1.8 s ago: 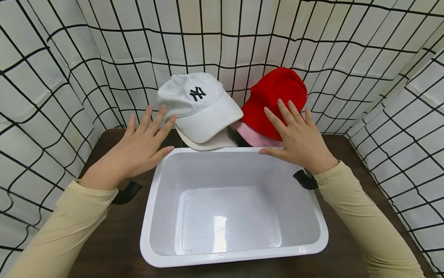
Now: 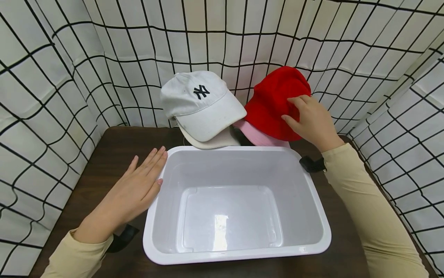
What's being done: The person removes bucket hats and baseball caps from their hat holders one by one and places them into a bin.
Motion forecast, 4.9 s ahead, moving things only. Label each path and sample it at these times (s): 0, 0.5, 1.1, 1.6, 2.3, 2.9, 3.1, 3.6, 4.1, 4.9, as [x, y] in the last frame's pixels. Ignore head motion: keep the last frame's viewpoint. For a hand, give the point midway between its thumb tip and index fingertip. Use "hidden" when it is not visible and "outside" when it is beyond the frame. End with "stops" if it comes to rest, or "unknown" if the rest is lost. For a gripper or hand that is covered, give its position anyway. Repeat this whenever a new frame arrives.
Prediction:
red bucket hat: [277, 100] [277, 100] [277, 100] [276, 101] [276, 101] [275, 103] [274, 103] [276, 98] [286, 88] [306, 77]
right hand: [277, 110] [273, 110] [272, 110] [274, 108] [280, 100] [272, 96] [273, 96] [284, 87] [302, 77] [329, 64]

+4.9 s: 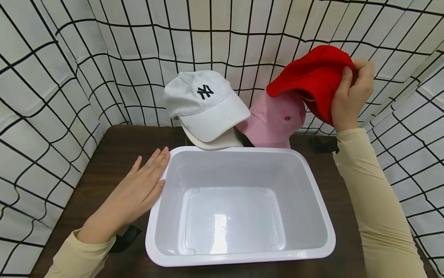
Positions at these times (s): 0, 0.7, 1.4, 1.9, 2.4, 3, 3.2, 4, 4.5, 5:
red bucket hat: [314, 79] [305, 100] [294, 115] [289, 121] [288, 123] [287, 128] [281, 134] [276, 149] [274, 155] [251, 172]
right hand: [336, 66] [330, 88] [298, 113] [294, 123] [288, 120] [290, 125] [281, 141] [278, 181] [267, 177] [245, 214]

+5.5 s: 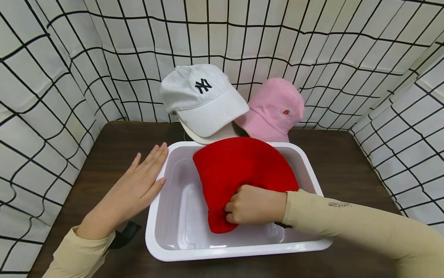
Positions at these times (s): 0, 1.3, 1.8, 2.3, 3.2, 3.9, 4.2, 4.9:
red bucket hat: [239, 175] [221, 187] [221, 192] [221, 194] [238, 192] stops
right hand: [230, 216] [222, 230] [214, 211] [219, 212] [224, 202] [252, 148] [279, 117] [298, 95]

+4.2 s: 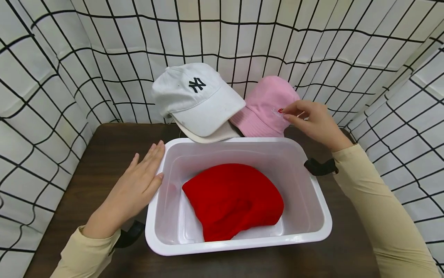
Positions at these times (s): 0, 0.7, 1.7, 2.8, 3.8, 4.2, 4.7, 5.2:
pink bucket hat: [267, 107] [267, 107] [267, 107] [269, 107] [274, 99] [277, 98] [278, 98] [283, 96]
right hand: [274, 117] [293, 94] [277, 94] [275, 94] [284, 80] [290, 76] [283, 78] [289, 73]

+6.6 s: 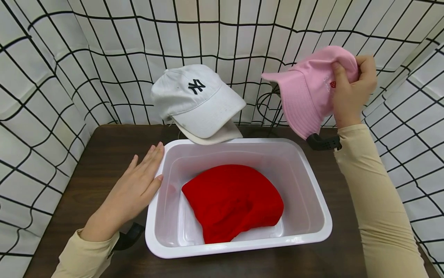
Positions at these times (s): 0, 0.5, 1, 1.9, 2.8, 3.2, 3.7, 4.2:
pink bucket hat: [311, 89] [309, 100] [291, 118] [283, 134] [267, 148] [256, 165] [254, 165] [258, 162]
right hand: [329, 64] [330, 75] [298, 94] [281, 95] [222, 146] [235, 151] [252, 158] [254, 160]

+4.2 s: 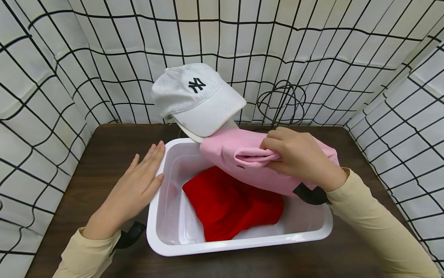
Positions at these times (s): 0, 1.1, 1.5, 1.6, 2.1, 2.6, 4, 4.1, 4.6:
pink bucket hat: [258, 161] [229, 177] [218, 192] [218, 192] [218, 202] [219, 202] [215, 208] stops
right hand: [254, 159] [217, 211] [219, 219] [219, 220] [221, 203] [229, 229] [219, 210] [218, 205] [216, 189]

